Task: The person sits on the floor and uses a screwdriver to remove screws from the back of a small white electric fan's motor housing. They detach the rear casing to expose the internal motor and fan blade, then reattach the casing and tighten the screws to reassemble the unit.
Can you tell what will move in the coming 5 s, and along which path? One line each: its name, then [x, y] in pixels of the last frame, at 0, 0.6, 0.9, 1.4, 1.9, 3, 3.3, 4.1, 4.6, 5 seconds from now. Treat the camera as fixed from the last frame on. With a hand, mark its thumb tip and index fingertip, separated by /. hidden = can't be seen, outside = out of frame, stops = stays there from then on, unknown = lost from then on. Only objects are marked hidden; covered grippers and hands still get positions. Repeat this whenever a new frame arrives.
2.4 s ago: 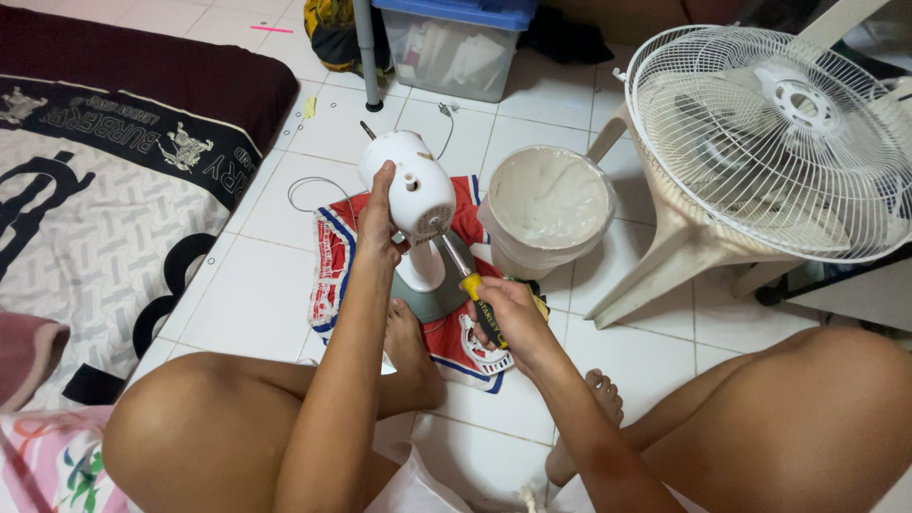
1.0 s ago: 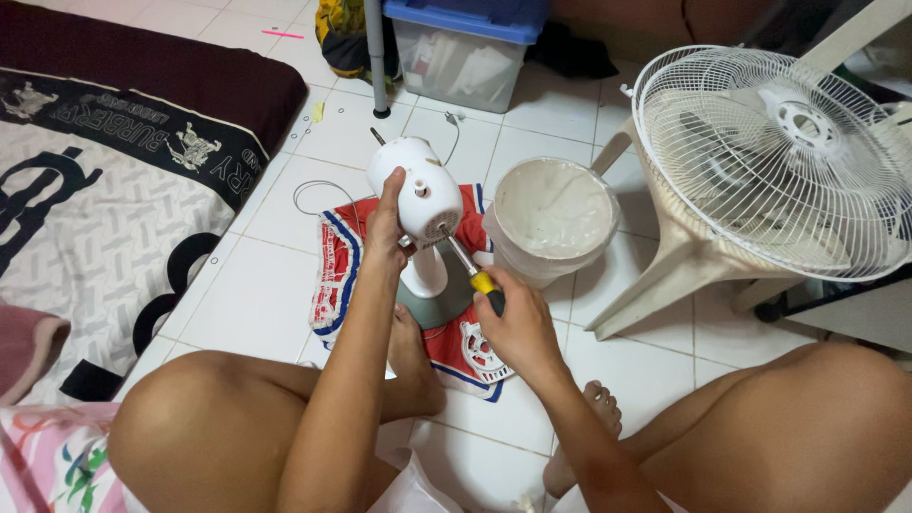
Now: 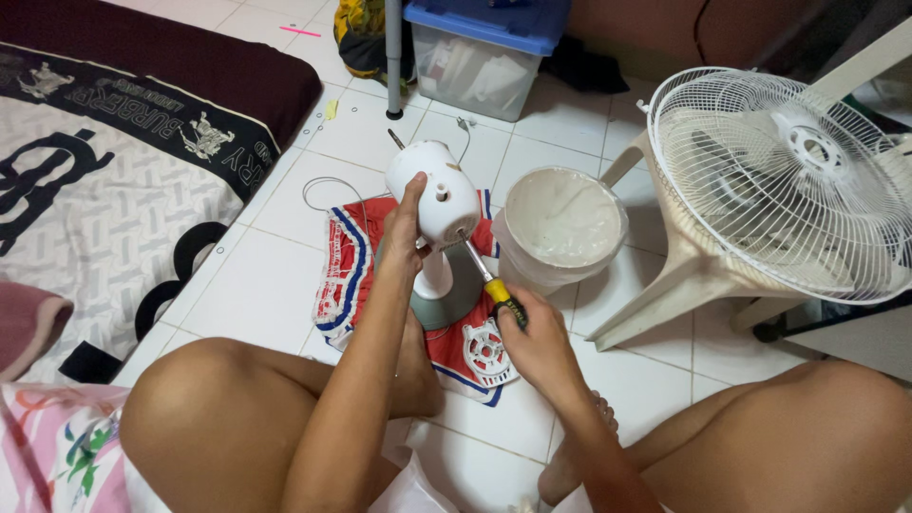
white electric fan body with gray-green base: [445, 214] [444, 214] [442, 213] [443, 210] [444, 215] [438, 192] [440, 192] [415, 201] [408, 200] [411, 194]
yellow and black screwdriver: [496, 289] [499, 287] [496, 285] [498, 283] [498, 276] [485, 272] [490, 274] [526, 247] [536, 238] [513, 238]
left hand: [418, 178]/[429, 198] [416, 178]/[431, 198] [416, 177]/[430, 197] [418, 173]/[430, 193] [409, 171]/[427, 185] [384, 192]/[402, 193] [441, 242]/[416, 203] [440, 230]/[401, 214] [472, 218]/[381, 209] [465, 215]/[380, 205]
right hand: [500, 306]/[507, 280] [506, 301]/[511, 282] [496, 312]/[509, 278] [504, 310]/[510, 274] [499, 296]/[510, 277] [507, 279]/[488, 279] [492, 293]/[496, 280] [540, 252]/[533, 249] [540, 251]/[545, 237] [516, 249]/[522, 233]

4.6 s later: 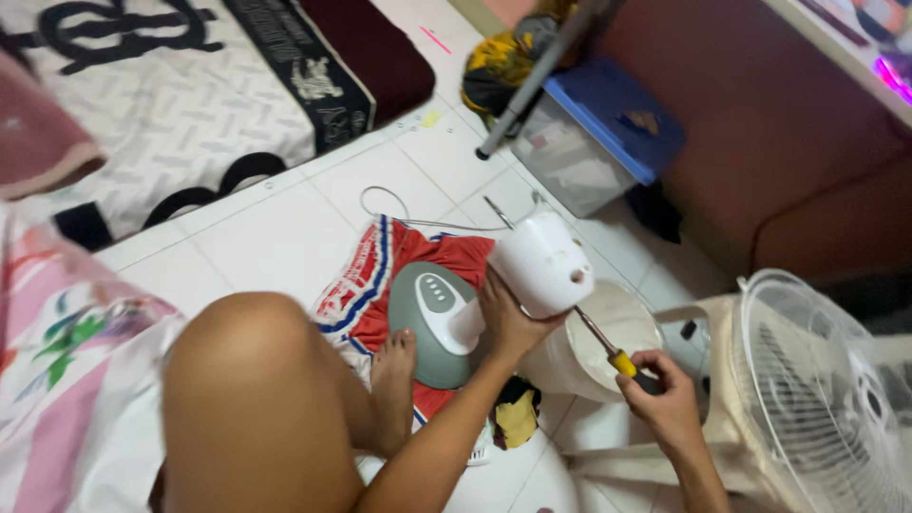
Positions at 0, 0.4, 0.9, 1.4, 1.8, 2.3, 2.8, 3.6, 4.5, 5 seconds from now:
white electric fan body with gray-green base: [539, 275] [552, 272] [563, 275] stops
yellow and black screwdriver: [621, 362] [623, 361] [603, 360] [639, 364] [619, 360] [599, 365] [588, 364] [596, 357] [609, 353] [600, 349]
left hand: [571, 314]/[490, 262] [562, 307]/[491, 259] [555, 303]/[488, 259] [557, 305]/[492, 259] [553, 305]/[490, 260] [577, 336]/[589, 332] [574, 326]/[570, 337] [569, 313]/[567, 318] [568, 316]/[579, 311] [566, 310]/[558, 313]
right hand: [622, 378]/[631, 366] [623, 373]/[633, 360] [603, 374]/[606, 369] [635, 376]/[653, 369] [633, 362]/[625, 371] [617, 358]/[607, 369] [606, 418]/[613, 385] [626, 399]/[627, 388] [656, 384]/[616, 403] [640, 392]/[630, 379]

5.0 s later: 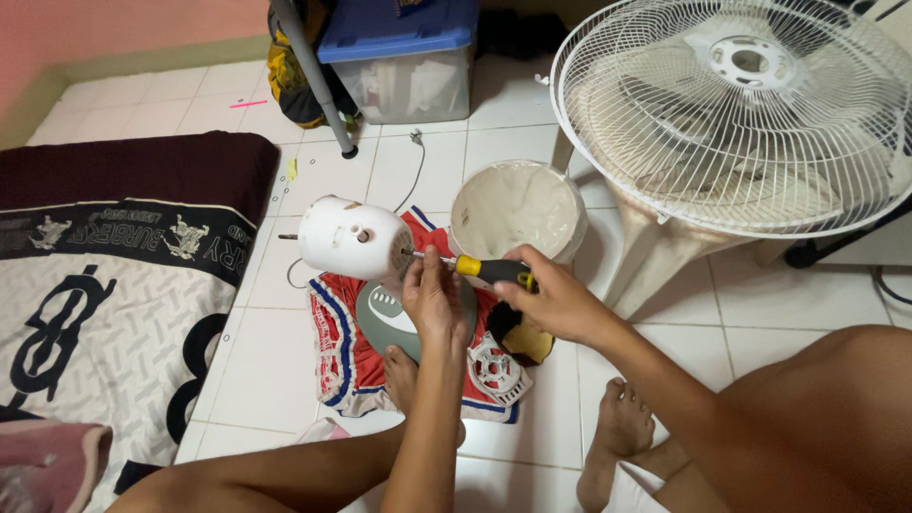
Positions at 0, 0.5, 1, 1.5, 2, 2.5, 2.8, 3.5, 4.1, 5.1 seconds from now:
white electric fan body with gray-green base: [358, 251] [385, 257] [386, 257] [347, 259] [327, 265] [323, 267] [327, 266] [349, 263] [374, 250] [384, 240]
yellow and black screwdriver: [467, 265] [468, 261] [461, 262] [414, 283] [406, 286] [425, 295] [430, 285] [436, 276] [457, 254] [477, 235]
left hand: [426, 256]/[429, 261] [383, 302]/[375, 212] [364, 282]/[408, 221] [320, 287]/[361, 223] [303, 297]/[340, 230] [298, 302]/[331, 232] [302, 302]/[337, 233] [326, 295]/[361, 230] [354, 284]/[378, 210] [358, 268]/[383, 204]
right hand: [500, 283]/[504, 269] [503, 275]/[515, 256] [494, 285]/[517, 262] [440, 330]/[442, 281] [437, 327]/[437, 278] [461, 315]/[463, 282] [475, 301]/[469, 277] [472, 293]/[474, 268] [498, 261]/[494, 249] [527, 225]/[515, 220]

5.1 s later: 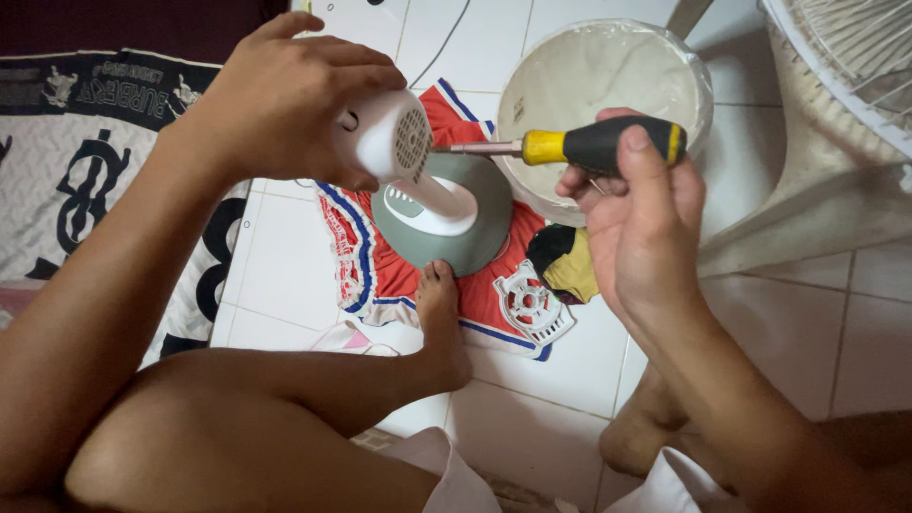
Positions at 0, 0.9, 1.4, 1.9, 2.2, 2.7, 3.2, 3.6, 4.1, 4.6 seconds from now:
white electric fan body with gray-green base: [393, 143] [383, 141] [365, 144] [368, 141] [365, 140] [372, 140] [364, 141] stops
yellow and black screwdriver: [544, 147] [511, 138] [505, 144] [505, 159] [503, 155] [507, 158] [511, 137] [526, 134] [537, 122] [551, 122]
left hand: [356, 185]/[391, 83] [349, 186]/[382, 78] [333, 192]/[359, 67] [329, 192]/[359, 71] [325, 190]/[356, 69] [348, 180]/[355, 59] [424, 284]/[409, 276] [527, 141]/[532, 104] [545, 103]/[533, 119] [540, 107]/[532, 118]
right hand: [640, 137]/[612, 123] [602, 124]/[570, 120] [572, 152]/[573, 123] [555, 193]/[585, 143] [566, 197]/[592, 140] [583, 159]/[590, 177] [619, 100]/[616, 189] [642, 79]/[629, 178] [619, 140]/[625, 110] [629, 131]/[632, 106]

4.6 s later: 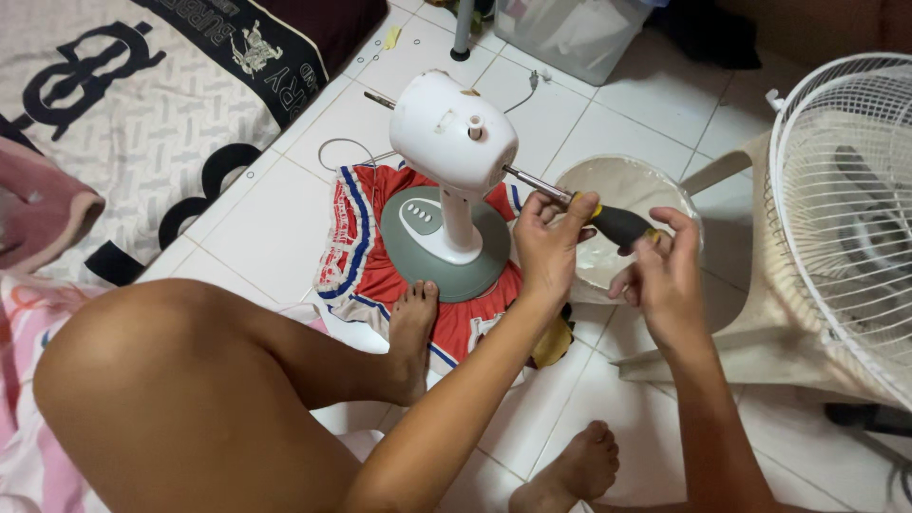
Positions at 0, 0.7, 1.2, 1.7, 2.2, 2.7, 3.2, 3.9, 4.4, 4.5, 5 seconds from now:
yellow and black screwdriver: [587, 211] [578, 206] [577, 213] [574, 210] [577, 208] [577, 212] [574, 208] [578, 212] [581, 212] [580, 211] [627, 239]
left hand: [587, 197]/[574, 202] [533, 181]/[533, 178] [516, 182]/[533, 167] [528, 176]/[529, 178] [523, 173]/[528, 170] [523, 185]/[531, 172] [535, 170]/[532, 174] [527, 173]/[539, 171] [546, 175]/[542, 181] [535, 184]/[534, 188] [460, 226]/[445, 182]
right hand: [640, 242]/[645, 228] [655, 231]/[637, 244] [658, 227]/[620, 278] [621, 251]/[633, 224] [666, 227]/[624, 247] [662, 224]/[619, 276] [628, 243]/[621, 240] [649, 225]/[614, 252] [607, 242]/[615, 229] [634, 224]/[608, 248] [699, 238]/[671, 284]

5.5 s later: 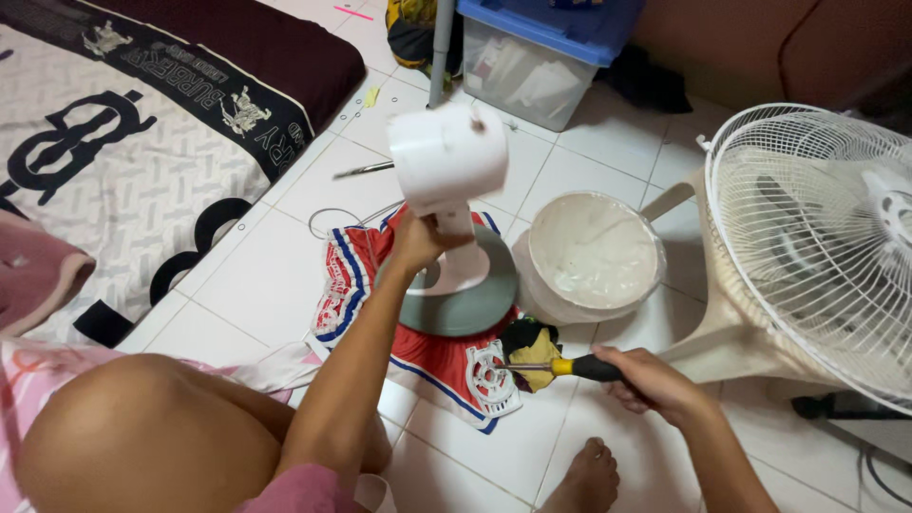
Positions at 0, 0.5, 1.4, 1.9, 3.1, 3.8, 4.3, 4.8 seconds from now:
white electric fan body with gray-green base: [449, 182] [383, 224] [412, 188] [417, 192] [393, 109] [408, 105] [409, 104] [403, 111]
yellow and black screwdriver: [561, 366] [537, 379] [513, 371] [508, 354] [508, 354] [508, 354] [508, 354] hidden
left hand: [472, 240]/[460, 206] [445, 223]/[418, 217] [437, 217]/[419, 203] [437, 224]/[433, 219] [423, 172]/[404, 159] [433, 178]/[425, 177] [437, 176]/[426, 169] [437, 167]/[415, 161]
right hand: [601, 347]/[611, 385] [571, 369]/[580, 404] [537, 386]/[532, 400] [519, 331]/[518, 319] [411, 50]/[416, 43] [440, 54]/[449, 40] [438, 50]/[457, 40] [435, 149]/[445, 132]

